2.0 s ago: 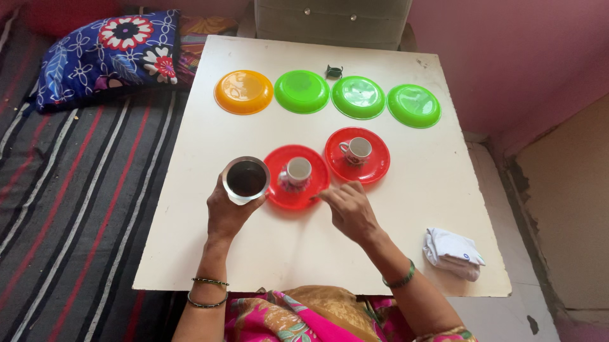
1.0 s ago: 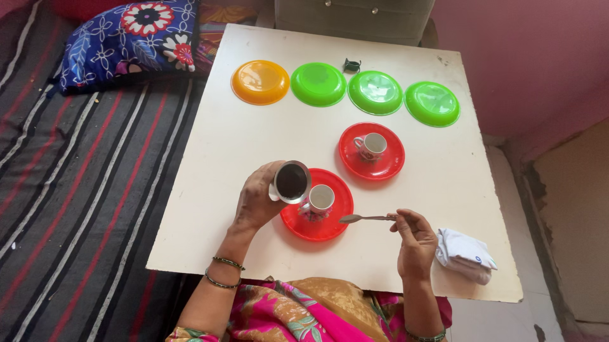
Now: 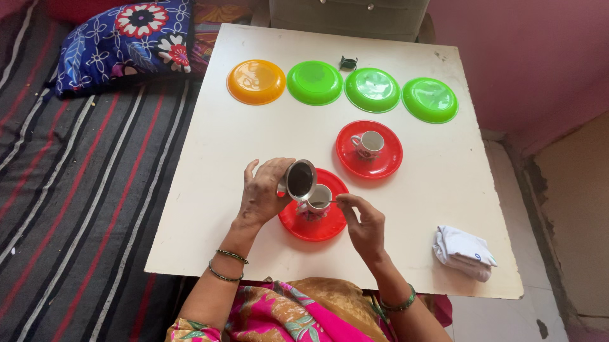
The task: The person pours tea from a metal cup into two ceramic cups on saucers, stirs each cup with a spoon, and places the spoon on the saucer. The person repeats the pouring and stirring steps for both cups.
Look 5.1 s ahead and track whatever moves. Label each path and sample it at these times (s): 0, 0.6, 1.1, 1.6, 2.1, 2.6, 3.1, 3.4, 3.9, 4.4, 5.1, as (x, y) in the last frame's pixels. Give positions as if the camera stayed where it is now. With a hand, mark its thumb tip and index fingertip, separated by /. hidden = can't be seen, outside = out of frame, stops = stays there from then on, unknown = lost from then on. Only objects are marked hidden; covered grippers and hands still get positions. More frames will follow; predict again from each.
right hand: (342, 204)/(341, 195) (336, 204)/(334, 195) (334, 205)/(333, 199) (333, 208)/(330, 200) (331, 211)/(327, 202) (332, 210)/(328, 202) (334, 212)/(328, 202) (333, 212)/(328, 204) (332, 211)/(326, 204) (333, 211)/(327, 203) (337, 209)/(329, 199)

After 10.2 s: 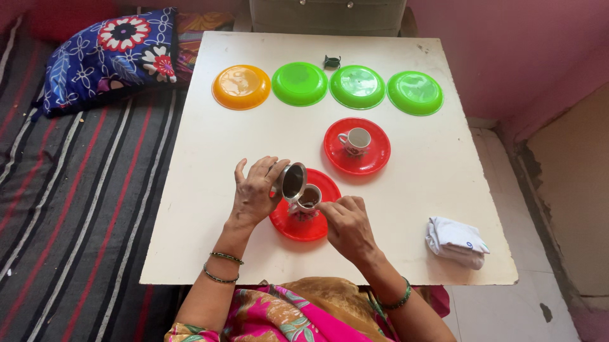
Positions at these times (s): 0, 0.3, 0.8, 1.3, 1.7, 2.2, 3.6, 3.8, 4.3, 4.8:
steel tumbler: (289, 181) (289, 181) (289, 180) (289, 179) (281, 178) (250, 195) (242, 208) stops
metal spoon: (315, 205) (313, 198) (313, 198) (318, 204) (328, 194) (317, 200) (284, 157) (278, 149) (286, 143) (367, 120)
floral ceramic cup: (307, 200) (307, 200) (307, 200) (307, 200) (307, 200) (307, 200) (276, 158) (273, 151) stops
red plastic plate: (304, 205) (304, 205) (304, 205) (304, 205) (304, 205) (304, 205) (273, 164) (269, 157) stops
left hand: (280, 189)/(286, 161) (279, 188)/(286, 161) (280, 188)/(286, 161) (282, 188)/(285, 160) (289, 193)/(275, 160) (270, 207)/(247, 179) (260, 217)/(236, 192) stops
right hand: (328, 214)/(319, 204) (327, 209)/(318, 199) (327, 210)/(319, 199) (329, 211)/(322, 204) (348, 197)/(346, 188) (331, 208)/(325, 201) (297, 164)/(286, 159) (291, 154)/(281, 150) (299, 146)/(295, 141) (388, 122)/(389, 117)

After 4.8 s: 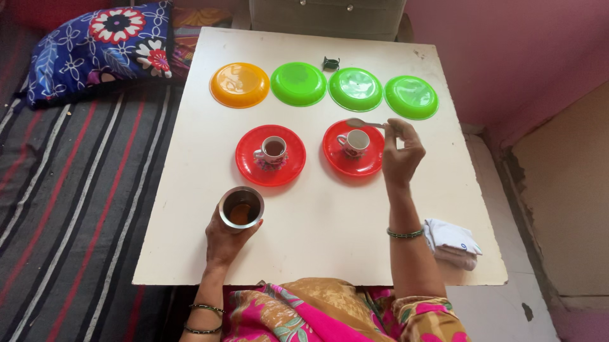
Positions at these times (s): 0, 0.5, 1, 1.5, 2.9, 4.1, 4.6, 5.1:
steel tumbler: (241, 209) (242, 210) (244, 210) (268, 206) (319, 199) stops
metal spoon: (369, 124) (364, 145) (355, 187) (340, 228) (345, 233) (340, 227) stops
floral ceramic cup: (356, 143) (356, 143) (347, 185) (333, 225) stops
red plastic plate: (355, 148) (355, 148) (344, 189) (331, 228) stops
left hand: (261, 222)/(237, 196) (262, 222)/(237, 196) (264, 222)/(241, 197) (280, 219)/(260, 187) (309, 204)/(321, 178) (314, 201)/(326, 181) stops
right hand: (389, 127)/(390, 122) (368, 143)/(365, 144) (365, 185)/(358, 183) (352, 231)/(345, 224) (353, 237)/(350, 231) (350, 238)/(346, 231) stops

